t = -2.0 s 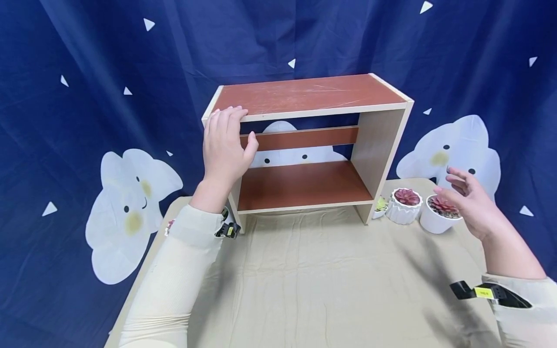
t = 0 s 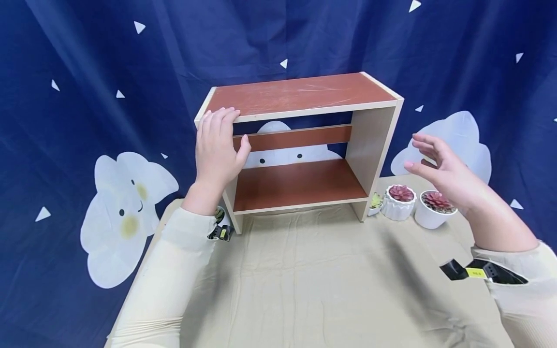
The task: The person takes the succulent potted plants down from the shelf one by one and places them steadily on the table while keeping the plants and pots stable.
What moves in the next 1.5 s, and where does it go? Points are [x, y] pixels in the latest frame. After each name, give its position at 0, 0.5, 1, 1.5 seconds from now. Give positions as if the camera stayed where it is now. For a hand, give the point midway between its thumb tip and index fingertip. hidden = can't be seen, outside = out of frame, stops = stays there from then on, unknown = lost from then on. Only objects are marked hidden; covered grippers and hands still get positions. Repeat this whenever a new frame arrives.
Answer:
right hand: [412, 148] [404, 143] [397, 140] [390, 141]

